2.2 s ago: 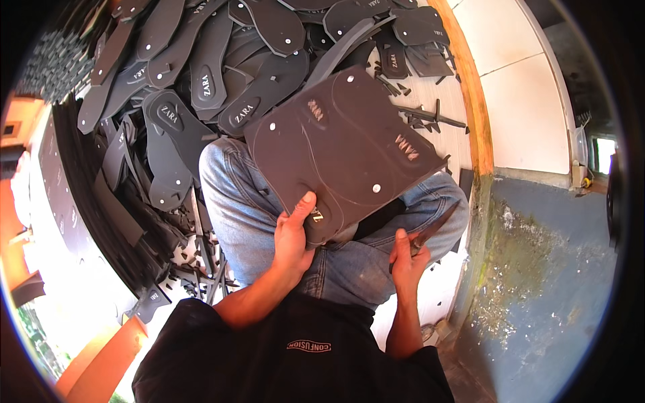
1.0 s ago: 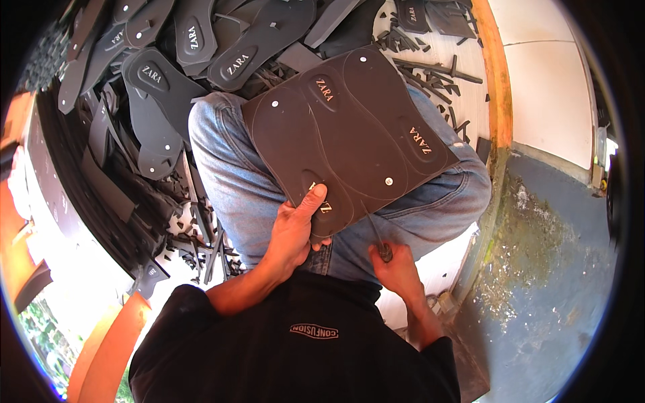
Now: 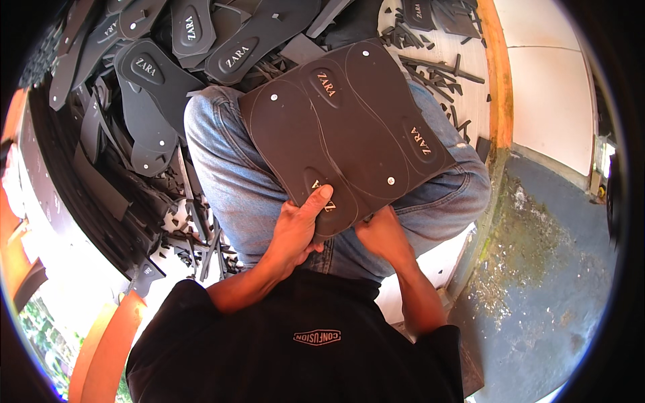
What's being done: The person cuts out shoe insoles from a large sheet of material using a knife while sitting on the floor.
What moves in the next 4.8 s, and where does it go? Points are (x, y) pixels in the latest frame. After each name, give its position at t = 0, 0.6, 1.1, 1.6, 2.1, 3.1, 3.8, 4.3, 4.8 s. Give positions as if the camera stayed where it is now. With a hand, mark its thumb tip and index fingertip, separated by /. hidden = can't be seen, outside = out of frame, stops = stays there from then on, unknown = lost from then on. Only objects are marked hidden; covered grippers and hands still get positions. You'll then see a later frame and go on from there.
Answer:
dark-bladed cutting knife: (363, 215) hidden hidden hidden hidden (358, 190) (365, 114) (445, 165) (403, 200)
black sheet printed with insole outlines: (345, 135) (344, 130) (341, 130) (339, 131) (339, 135) (359, 108) stops
black ZARA insole: hidden hidden hidden hidden hidden (282, 232) (297, 241) (321, 109) (337, 132)
left hand: (328, 184)/(330, 201) (334, 179)/(337, 202) (337, 177)/(338, 200) (331, 179)/(332, 203) (320, 182)/(325, 208) (275, 151)/(279, 161) (309, 165)/(309, 171) (350, 155)/(356, 160) (366, 159)/(370, 178)
right hand: (355, 216)/(357, 197) (331, 197)/(335, 179) (325, 177)/(330, 165) (322, 157)/(327, 152) (317, 134)/(325, 138) (344, 202)/(352, 212) (338, 147)/(339, 156) (384, 168)/(379, 174) (394, 208)/(399, 227)

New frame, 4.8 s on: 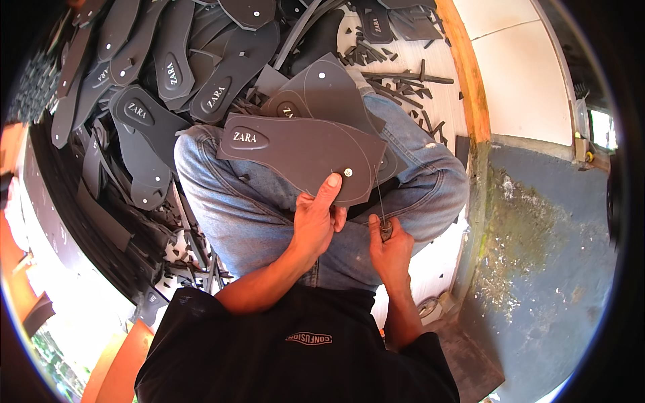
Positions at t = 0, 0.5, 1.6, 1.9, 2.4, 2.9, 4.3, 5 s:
dark-bladed cutting knife: (382, 209) (345, 167) (346, 180) (333, 215) (318, 184) (392, 190) (373, 186) (400, 171)
black sheet printed with insole outlines: (338, 106) (338, 106) (338, 106) (338, 106) (338, 106) (338, 106) (338, 106) (321, 135)
black ZARA insole: (304, 153) (283, 183) (277, 200) (271, 248) (282, 256) (225, 135) (49, 57) hidden
left hand: (333, 174)/(341, 191) (312, 218)/(319, 220) (268, 206)/(278, 196) (260, 174)/(266, 176) (292, 196)/(292, 191) (267, 168)/(268, 159) (109, 54)/(132, 43) (318, 172)/(317, 165)
right hand: (373, 217)/(382, 235) (345, 189)/(352, 193) (320, 213)/(332, 225) (323, 228)/(339, 239) (313, 195)/(329, 202) (368, 200)/(375, 219) (356, 194)/(361, 209) (369, 190)/(363, 191)

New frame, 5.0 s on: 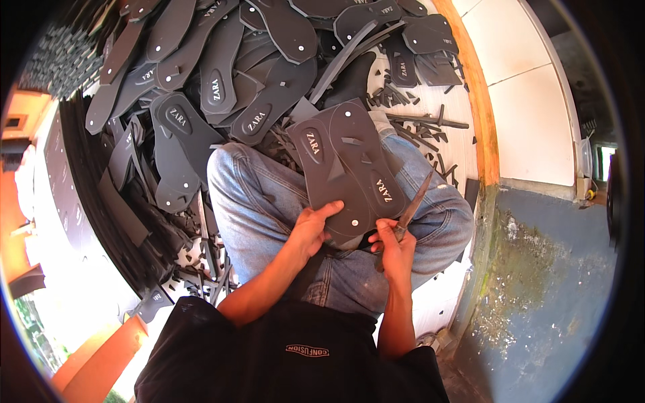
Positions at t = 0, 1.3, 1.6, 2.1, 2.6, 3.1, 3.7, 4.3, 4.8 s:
dark-bladed cutting knife: (412, 208) (373, 270) (365, 264) (359, 259) (357, 252) hidden hidden hidden hidden
black sheet printed with insole outlines: (346, 168) (331, 193) (327, 191) (324, 192) (323, 192) (321, 191) (315, 191) (320, 189) (321, 190)
left hand: (338, 201)/(337, 196) (321, 224)/(321, 215) (317, 223)/(318, 215) (315, 227)/(314, 216) (314, 229)/(313, 216) (314, 230)/(313, 218) (315, 228)/(315, 217) (323, 224)/(324, 215) (326, 223)/(330, 214)
right hand: (383, 223)/(377, 223) (366, 280)/(374, 292) (359, 274)/(364, 285) (355, 264)/(358, 272) (350, 252)/(353, 254) (339, 239)/(342, 222) (323, 214)/(326, 197) (311, 197)/(316, 181) (305, 189)/(312, 174)

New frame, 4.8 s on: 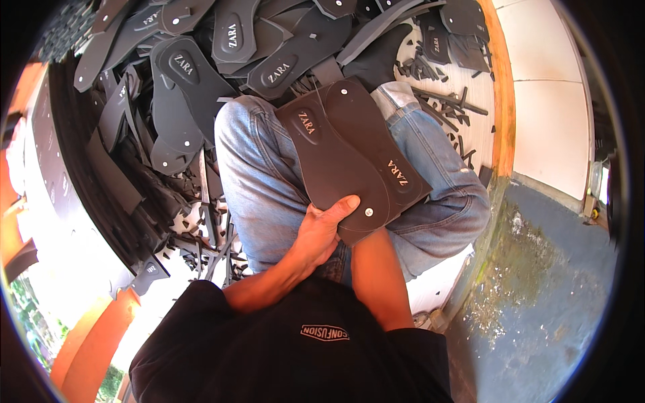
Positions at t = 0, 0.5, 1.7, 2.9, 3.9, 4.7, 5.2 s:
dark-bladed cutting knife: hidden (321, 89) (419, 205) (439, 190) (374, 181) (447, 176) (403, 218)
black sheet printed with insole outlines: (351, 158) (376, 129) stops
black ZARA insole: hidden (285, 208) (362, 140) (331, 179) (339, 252) (357, 132) (350, 154)
left hand: (354, 196)/(355, 185) (283, 262)/(291, 236) (412, 142)/(407, 154) (337, 180)/(344, 177) (362, 197)/(358, 201) (389, 176)/(386, 178) (372, 179)/(373, 181)
right hand: (325, 153)/(333, 138) (314, 109)/(311, 117) (412, 214)/(415, 234) (400, 211)/(398, 218) (367, 182)/(376, 188) (410, 186)/(405, 199) (397, 226)/(402, 242)

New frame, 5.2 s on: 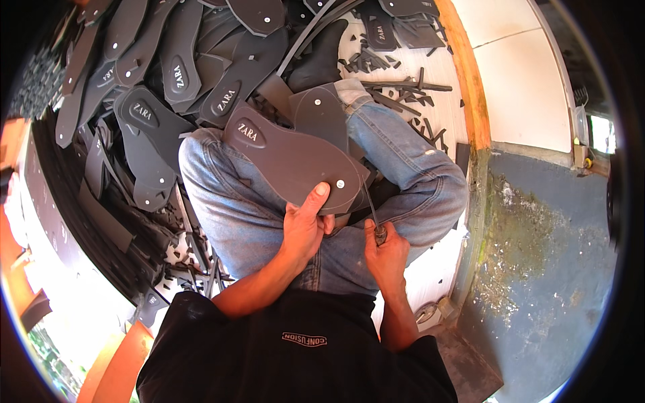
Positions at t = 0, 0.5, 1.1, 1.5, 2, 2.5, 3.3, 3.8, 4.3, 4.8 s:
dark-bladed cutting knife: (374, 215) (347, 180) (352, 224) (340, 219) (347, 154) (398, 179) (365, 224) (367, 186) (370, 185) (327, 183)
black ZARA insole: (297, 163) (284, 168) (271, 216) (283, 249) (288, 255) (292, 140) (286, 180) (171, 92) hidden hidden
left hand: (323, 182)/(327, 184) (309, 197)/(313, 200) (236, 146)/(242, 152) (280, 176)/(285, 180) (303, 190)/(309, 195) (334, 182)/(340, 188) (320, 205)/(327, 213) (209, 138)/(221, 134) (196, 246)/(188, 245) (202, 259)/(195, 258)
right hand: (368, 223)/(377, 238) (347, 197)/(354, 204) (331, 245)/(340, 252) (333, 226)/(349, 239) (325, 180)/(331, 186) (354, 198)/(346, 206) (361, 237)/(368, 246) (351, 202)/(357, 212) (354, 198)/(361, 204) (330, 214)/(332, 210)

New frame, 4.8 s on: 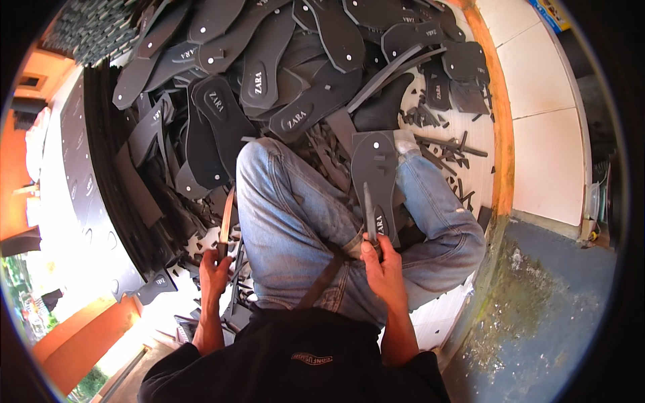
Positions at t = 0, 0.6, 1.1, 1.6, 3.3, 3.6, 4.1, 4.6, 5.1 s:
dark-bladed cutting knife: (370, 220) (347, 216) (359, 204) (363, 196) (435, 229) (439, 238) (433, 240) (375, 260) (375, 218)
shiny knife with black handle: (226, 224) (358, 207) (356, 186) (352, 181) (242, 216) stops
black sheet printed with insole outlines: (375, 183) (375, 183) (375, 183) (375, 183) (375, 183) (380, 190) (392, 178) (325, 267) (331, 273)
left hand: (226, 259)/(219, 255) (313, 233)/(310, 242) (306, 212)/(305, 215) (307, 207)/(307, 209) (215, 207)/(212, 202) (368, 137)/(358, 121) (316, 114)/(310, 102) (342, 204)/(333, 214) (353, 220)/(339, 224)
right hand: (367, 247)/(368, 244) (357, 228)/(362, 229) (370, 219)/(369, 225) (374, 212)/(370, 216) (415, 241)/(421, 236) (414, 250)/(417, 248) (406, 249)/(411, 243) (372, 269)/(376, 260) (365, 222)/(366, 214)

